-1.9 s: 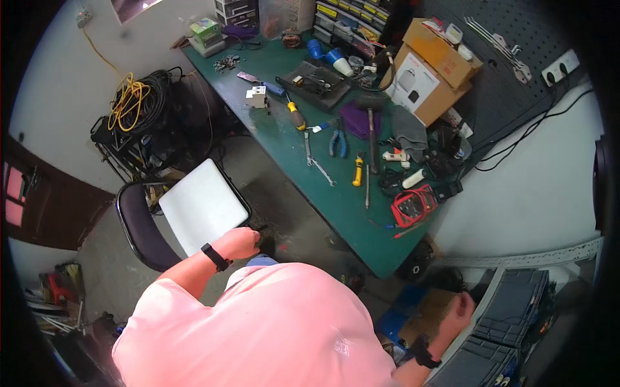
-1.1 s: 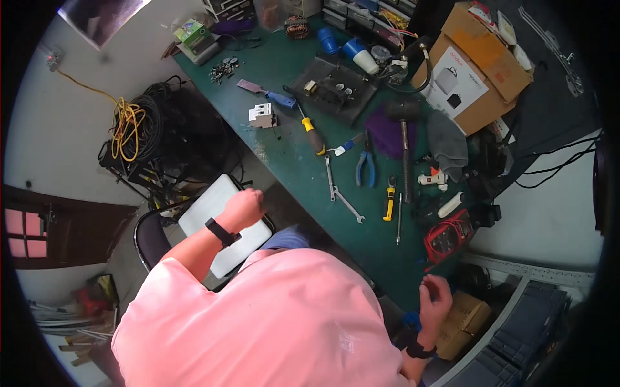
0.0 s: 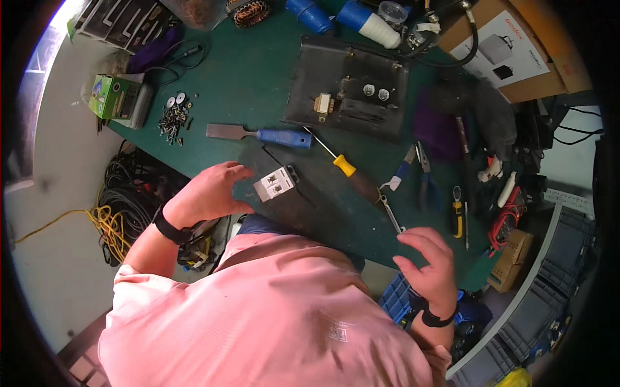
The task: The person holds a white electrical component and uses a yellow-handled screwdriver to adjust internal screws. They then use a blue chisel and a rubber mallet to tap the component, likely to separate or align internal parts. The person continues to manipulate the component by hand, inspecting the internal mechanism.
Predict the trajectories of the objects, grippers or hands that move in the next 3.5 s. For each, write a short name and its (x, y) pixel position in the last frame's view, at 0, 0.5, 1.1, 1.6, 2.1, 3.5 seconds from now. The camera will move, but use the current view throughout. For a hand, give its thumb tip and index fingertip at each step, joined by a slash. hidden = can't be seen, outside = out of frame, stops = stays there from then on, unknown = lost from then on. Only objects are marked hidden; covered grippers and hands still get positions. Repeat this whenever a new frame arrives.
white and blue circuit breaker on a metal strip: (275, 184) (275, 184) (286, 176) (284, 185) (281, 196) (290, 199)
left hand: (247, 212)/(251, 175) (255, 205)/(285, 152) (275, 196)/(292, 154) (276, 202)/(289, 161) (271, 202)/(284, 176) (284, 227)/(290, 167)
right hand: (398, 259)/(404, 238) (390, 258)/(397, 243) (294, 214)/(306, 179) (284, 198)/(294, 165) (287, 203)/(289, 180) (289, 224)/(300, 189)

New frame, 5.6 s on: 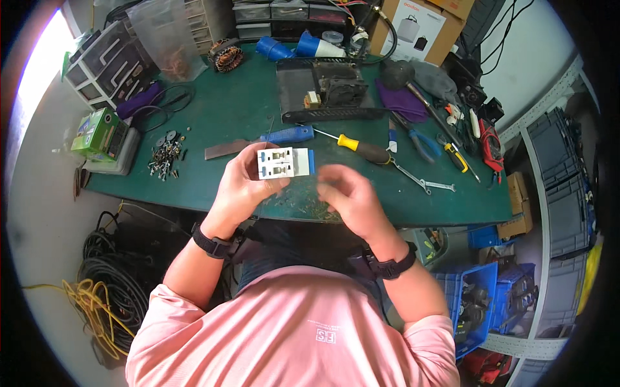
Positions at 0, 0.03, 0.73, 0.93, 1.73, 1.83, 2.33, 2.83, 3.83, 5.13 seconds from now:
white and blue circuit breaker on a metal strip: (285, 163) (285, 165) (295, 183) (293, 181) (289, 182) (292, 181) (289, 176) (285, 161) (294, 145) (302, 147)
large yellow and gray handled screwdriver: (352, 144) (352, 144) (352, 144) (352, 144) (352, 144) (352, 144) (349, 144) (352, 146) (384, 196) (383, 204)
left hand: (288, 182)/(279, 151) (289, 183)/(278, 150) (293, 197)/(285, 159) (291, 196)/(282, 158) (296, 203)/(296, 174) (294, 203)/(294, 174) (280, 185)/(273, 152) (276, 173)/(270, 144) (297, 163)/(289, 138) (306, 170)/(296, 145)
right hand: (316, 190)/(315, 172) (316, 194)/(320, 168) (310, 203)/(313, 169) (311, 199)/(313, 170) (313, 185)/(318, 179) (315, 186)/(321, 178) (367, 153)/(367, 152) (367, 153)/(371, 152) (409, 211)/(402, 205) (420, 213)/(399, 219)

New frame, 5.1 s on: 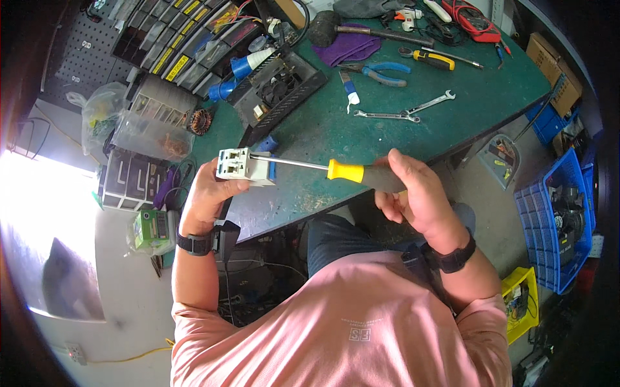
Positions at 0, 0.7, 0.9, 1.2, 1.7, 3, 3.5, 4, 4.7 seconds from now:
large yellow and gray handled screwdriver: (343, 171) (342, 166) (342, 164) (341, 162) (339, 161) (338, 159) (335, 156) (336, 160) (332, 165)
left hand: (250, 184)/(247, 165) (251, 187)/(251, 173) stops
right hand: (392, 157)/(376, 176) (385, 169)/(384, 155) (391, 158)/(384, 150) (389, 160)/(386, 142) (394, 149)/(385, 141) (383, 171)/(393, 130) (379, 168)/(385, 134) (385, 159)/(387, 132) (376, 176)/(383, 139)

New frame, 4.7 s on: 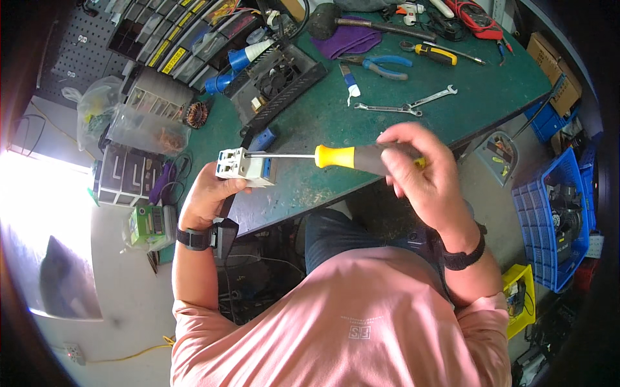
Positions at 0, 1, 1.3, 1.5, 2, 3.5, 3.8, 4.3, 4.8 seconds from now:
white and blue circuit breaker on a metal strip: (244, 166) (247, 172) (251, 173) (259, 173) (259, 172) (256, 178) (254, 178) (244, 182) (246, 179)
large yellow and gray handled screwdriver: (335, 157) (343, 158) (355, 163) (361, 158) (361, 164) (375, 160) (368, 162) (341, 164) (332, 160)
left hand: (245, 182)/(250, 169) (255, 188)/(252, 164) (260, 191)/(254, 155) (262, 191)/(251, 149) (258, 195)/(248, 148) (254, 192)/(240, 147) (253, 195)/(240, 150) (253, 199)/(248, 160) (255, 196)/(258, 165)
right hand: (379, 169)/(386, 132) (392, 163)/(390, 134) (401, 155)/(393, 142) (402, 156)/(397, 132) (397, 163)/(389, 143) (410, 142)/(394, 142) (405, 146)/(393, 140) (387, 167)/(393, 138) (382, 170)/(390, 121)

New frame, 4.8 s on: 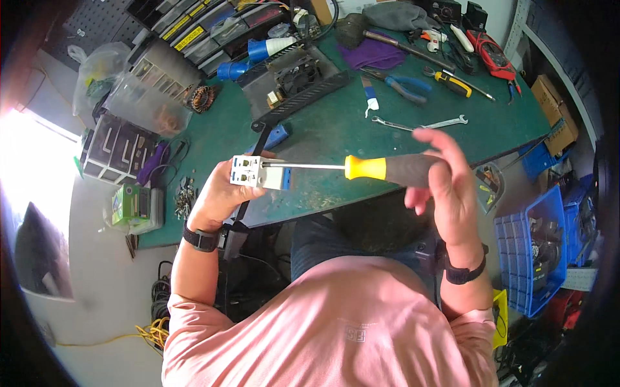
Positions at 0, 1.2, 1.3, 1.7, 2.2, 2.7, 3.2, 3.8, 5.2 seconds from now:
large yellow and gray handled screwdriver: (360, 167) (365, 174) (368, 172) (390, 165) (367, 179) stops
right hand: (409, 185)/(418, 141) (405, 190)/(417, 162) (409, 194)/(424, 172) (435, 186)/(450, 158) (411, 193)/(424, 165) (410, 197)/(422, 171) (423, 170)/(412, 162) (411, 189)/(413, 158) (403, 186)/(414, 147)

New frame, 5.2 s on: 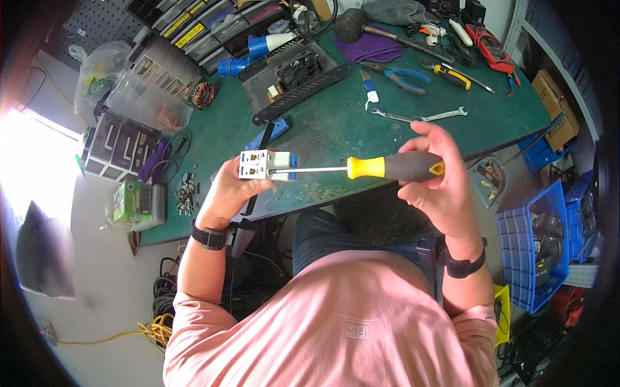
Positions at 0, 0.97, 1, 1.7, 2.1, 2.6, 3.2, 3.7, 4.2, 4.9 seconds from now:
white and blue circuit breaker on a metal strip: (266, 165) (285, 167) (285, 168) (284, 168) (278, 165) (270, 167) (233, 172) (231, 187) (238, 177) (242, 170)
large yellow and gray handled screwdriver: (362, 168) (384, 166) (382, 166) (376, 166) (367, 164) (393, 149) (377, 133) (375, 136) (380, 129) (379, 131)
left hand: (273, 184)/(271, 157) (285, 187)/(279, 148) (286, 186)/(280, 147) (285, 188)/(278, 148) (282, 183)/(275, 148) (276, 183)/(264, 153) (219, 186)/(244, 158) (206, 201)/(249, 172) (217, 186)/(253, 164) (221, 176)/(254, 160)
right hand: (402, 175)/(412, 135) (426, 160)/(424, 133) (427, 160)/(425, 132) (422, 157)/(420, 135) (405, 170)/(410, 134) (438, 146)/(432, 135) (406, 159)/(407, 138) (400, 162)/(399, 139) (406, 151)/(409, 130) (408, 150)/(410, 128)

